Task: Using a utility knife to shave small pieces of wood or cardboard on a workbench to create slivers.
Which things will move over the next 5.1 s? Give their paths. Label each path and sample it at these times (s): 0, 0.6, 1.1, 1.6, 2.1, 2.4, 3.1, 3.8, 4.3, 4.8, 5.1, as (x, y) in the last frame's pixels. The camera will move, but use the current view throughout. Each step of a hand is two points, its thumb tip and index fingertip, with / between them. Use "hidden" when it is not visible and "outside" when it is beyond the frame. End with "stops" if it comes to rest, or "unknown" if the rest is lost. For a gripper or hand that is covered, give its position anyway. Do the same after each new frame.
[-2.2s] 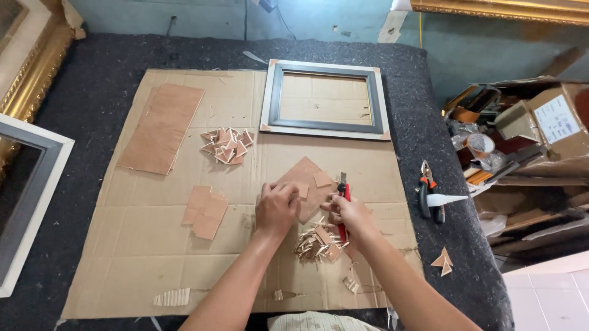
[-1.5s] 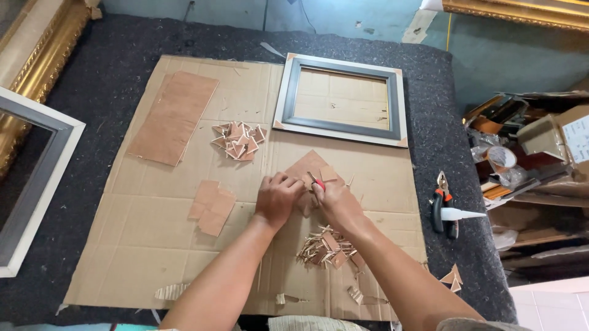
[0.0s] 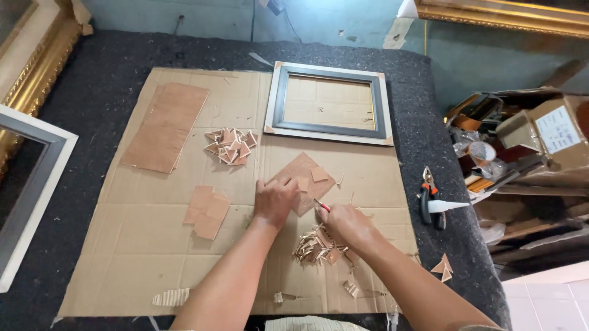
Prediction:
red utility knife: (324, 208) (325, 208) (327, 194) (301, 177) (300, 181) (302, 184) (310, 196) (336, 192) (322, 183) stops
left hand: (296, 191)/(294, 188) (294, 179)/(291, 177) (292, 186)/(289, 185) (293, 190)/(292, 187) (283, 186)/(290, 183) (289, 183)/(291, 183) (294, 187)/(292, 185) (293, 185)/(295, 177) (305, 193)/(304, 191) (290, 189)/(288, 189) (301, 194)/(297, 196)
right hand: (319, 209)/(329, 223) (318, 209)/(330, 226) (320, 194)/(330, 213) (288, 179)/(300, 187) (288, 184)/(302, 194) (293, 183)/(304, 198) (306, 201)/(318, 217) (324, 197)/(334, 217) (312, 192)/(316, 199) (308, 191)/(319, 204) (306, 191)/(308, 195)

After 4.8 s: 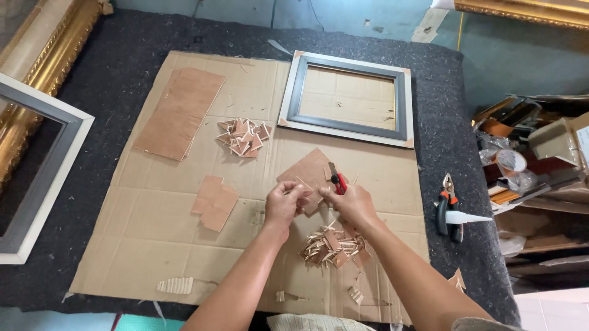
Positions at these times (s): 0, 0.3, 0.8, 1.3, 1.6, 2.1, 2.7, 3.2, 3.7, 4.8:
red utility knife: (339, 182) (334, 182) (329, 196) (328, 182) (325, 181) (324, 199) (321, 203) (318, 204) stops
left hand: (302, 188)/(300, 187) (312, 193)/(308, 195) (300, 183)/(303, 196) (308, 177)/(303, 198) (299, 175)/(301, 194) (296, 182)/(302, 193) (297, 189)/(302, 197) stops
right hand: (320, 192)/(331, 205) (318, 192)/(319, 196) (322, 198)/(324, 200) (314, 194)/(319, 200) (312, 195)/(316, 197) (316, 199)/(324, 213) (314, 205)/(325, 216) (311, 205)/(323, 219) (310, 199)/(322, 214) (307, 200)/(320, 218)

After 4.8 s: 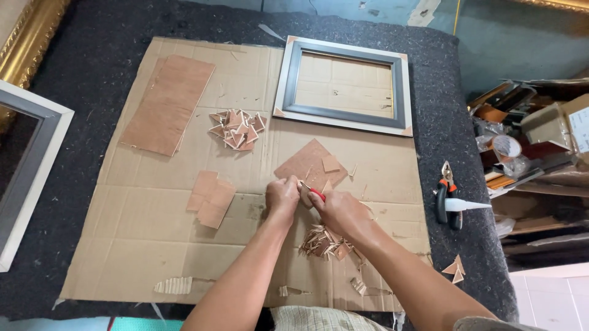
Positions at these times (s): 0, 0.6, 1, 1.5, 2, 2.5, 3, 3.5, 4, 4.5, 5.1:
red utility knife: (317, 194) (327, 194) (323, 173) (320, 196) (319, 196) (313, 190) (315, 194) (313, 193) (322, 200) (340, 215) (339, 212)
small triangular plywood piece: (299, 184) (300, 182) (301, 184) (299, 183) (298, 183) (297, 184) (298, 183) (295, 187) (294, 181) (259, 141) hidden
left hand: (295, 181)/(303, 189) (297, 181)/(303, 189) (299, 175)/(301, 191) (296, 182)/(300, 192) (294, 182)/(299, 190) (294, 182)/(299, 189) (293, 182)/(298, 188) (290, 188)/(290, 199) (291, 188)/(296, 196) (257, 154)/(269, 153) (263, 199)/(254, 181)
right hand: (308, 194)/(322, 211) (317, 194)/(327, 213) (307, 186)/(314, 192) (312, 195)/(323, 208) (312, 196)/(322, 208) (310, 193)/(322, 204) (309, 194)/(321, 208) (307, 194)/(319, 207) (312, 204)/(321, 205) (332, 216)/(341, 225) (324, 220)/(331, 222)

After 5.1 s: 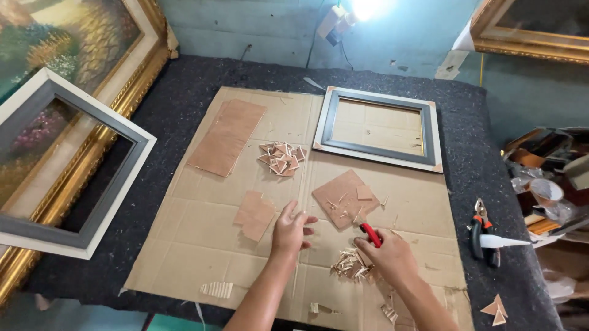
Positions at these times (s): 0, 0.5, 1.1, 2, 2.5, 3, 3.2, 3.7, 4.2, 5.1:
red utility knife: (370, 234) (378, 208) (398, 204) (348, 213) (351, 234) (350, 238) (350, 240) (352, 239) (349, 239) (359, 235)
square plywood cutting board: (345, 200) (345, 200) (342, 202) (334, 211) stops
small triangular plywood piece: (360, 215) (371, 212) (385, 209) (339, 224) (333, 230) stops
left hand: (302, 215)/(295, 200) (361, 234)/(358, 221) (364, 248)/(348, 222) (338, 226)/(337, 238) (330, 226)/(332, 235) (328, 225)/(332, 232) (327, 226)/(331, 233) (327, 225)/(331, 232) (327, 225)/(332, 233) (328, 226)/(328, 235)
right hand: (356, 240)/(362, 244) (371, 216)/(378, 204) (380, 209)/(388, 218) (338, 224)/(341, 234) (343, 238)/(345, 236) (343, 238)/(352, 252) (342, 240)/(350, 253) (342, 239)/(353, 254) (344, 239)/(354, 254) (354, 220)/(353, 246)

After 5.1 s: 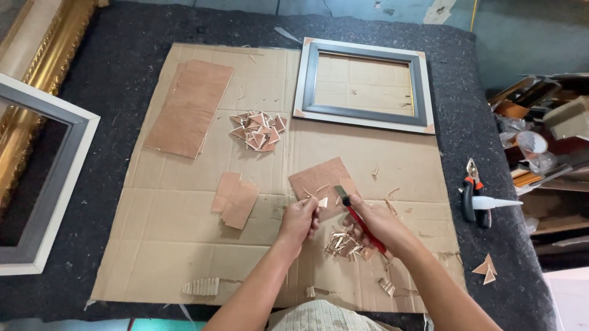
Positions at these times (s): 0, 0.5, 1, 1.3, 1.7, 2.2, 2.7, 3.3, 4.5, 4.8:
red utility knife: (354, 213) (357, 196) (352, 195) (349, 192) (345, 208) (342, 216) (341, 215) (335, 214) (362, 210) (388, 190)
small triangular plywood piece: (322, 202) (330, 204) (332, 201) (323, 194) (316, 198) (316, 199) (316, 200) (314, 198) (309, 195) (297, 184)
left hand: (319, 204)/(319, 214) (334, 212)/(322, 207) (331, 201)/(329, 195) (329, 194)/(328, 202) (312, 192)/(320, 203) (312, 197)/(319, 203) (313, 198)/(319, 204) (312, 198)/(320, 204) (310, 196)/(316, 204) (298, 190)/(303, 197)
right hand: (348, 197)/(348, 225) (334, 203)/(338, 207) (334, 206)/(341, 215) (329, 197)/(339, 213) (341, 207)/(339, 210) (335, 216)/(338, 218) (336, 216)/(340, 221) (333, 214)/(338, 222) (349, 208)/(358, 223) (380, 191)/(389, 198)

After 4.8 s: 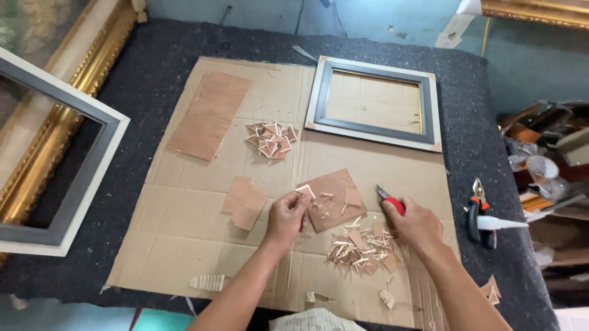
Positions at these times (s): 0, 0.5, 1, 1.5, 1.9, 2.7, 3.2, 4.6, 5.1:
red utility knife: (393, 203) (393, 202) (393, 201) (384, 193) (385, 191) (382, 190) (381, 193) (339, 190) (342, 196)
small square plywood piece: (353, 198) (353, 198) (350, 190) (311, 174) (348, 214) (323, 209) (326, 187) (329, 188) (335, 187)
left hand: (306, 197)/(311, 204) (288, 176)/(289, 186) (352, 203)/(352, 193) (319, 179)/(317, 177) (345, 216)/(340, 219) (321, 212)/(317, 214) (335, 191)/(329, 189) stops
right hand: (385, 203)/(394, 211) (386, 198)/(397, 216) (385, 200)/(396, 208) (361, 204)/(390, 210) (355, 204)/(390, 211) (353, 208)/(389, 213) (354, 205)/(389, 211) (338, 197)/(347, 199) (344, 202)/(349, 207)

